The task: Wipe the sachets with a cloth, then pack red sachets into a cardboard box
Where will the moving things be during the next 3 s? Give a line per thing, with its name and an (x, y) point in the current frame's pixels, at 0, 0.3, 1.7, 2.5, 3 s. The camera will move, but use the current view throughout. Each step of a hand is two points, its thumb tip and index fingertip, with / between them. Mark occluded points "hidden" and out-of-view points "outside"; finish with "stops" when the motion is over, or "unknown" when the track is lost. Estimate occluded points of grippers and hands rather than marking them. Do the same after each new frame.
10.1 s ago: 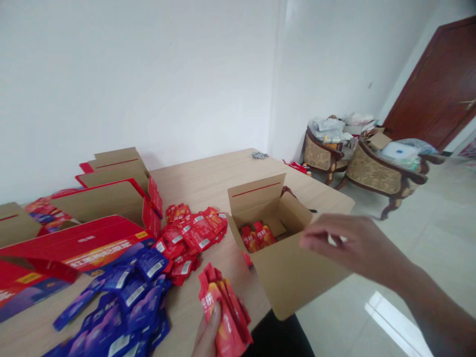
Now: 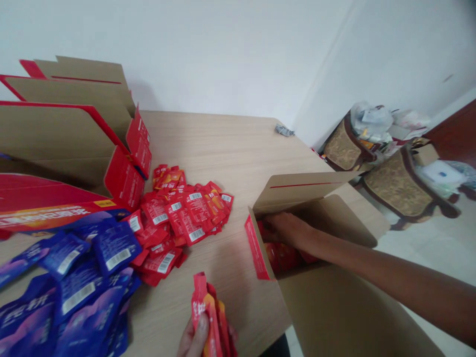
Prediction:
right hand: (264, 238)/(268, 234) (265, 237)/(273, 234) (264, 235)/(262, 229) (258, 234)/(261, 231) (266, 248)/(276, 248)

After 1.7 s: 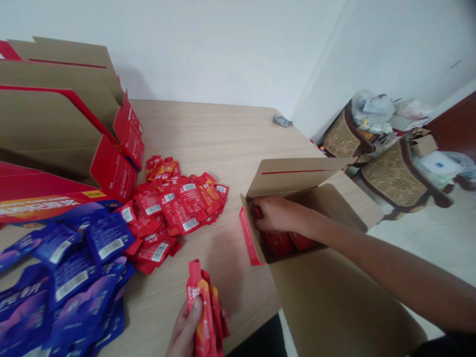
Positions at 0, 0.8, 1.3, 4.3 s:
small bunch of red sachets: (274, 239) (273, 238) (266, 236) (266, 228)
right hand: (256, 225)/(254, 218) (250, 223)/(254, 221) (257, 237)/(267, 237) (259, 224)/(259, 220)

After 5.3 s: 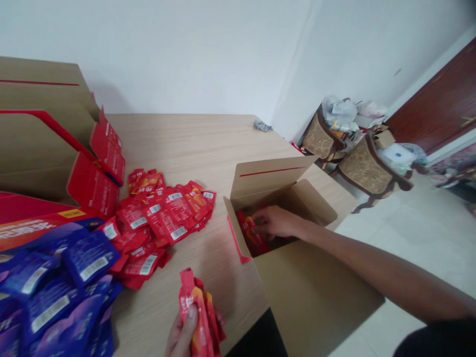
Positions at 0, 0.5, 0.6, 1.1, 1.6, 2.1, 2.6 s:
right hand: (253, 231)/(251, 229) (252, 231)/(243, 216) (251, 232)/(243, 216) (246, 234)/(241, 219) (241, 235)/(243, 221) (246, 235)/(243, 220) (247, 237)/(245, 224)

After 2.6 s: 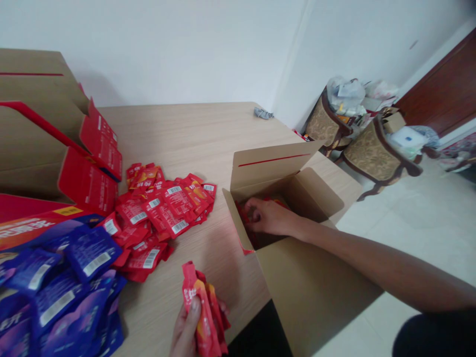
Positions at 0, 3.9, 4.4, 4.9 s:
right hand: (249, 229)/(247, 216) (252, 226)/(255, 218) (252, 225)/(255, 216) (254, 228)/(257, 220)

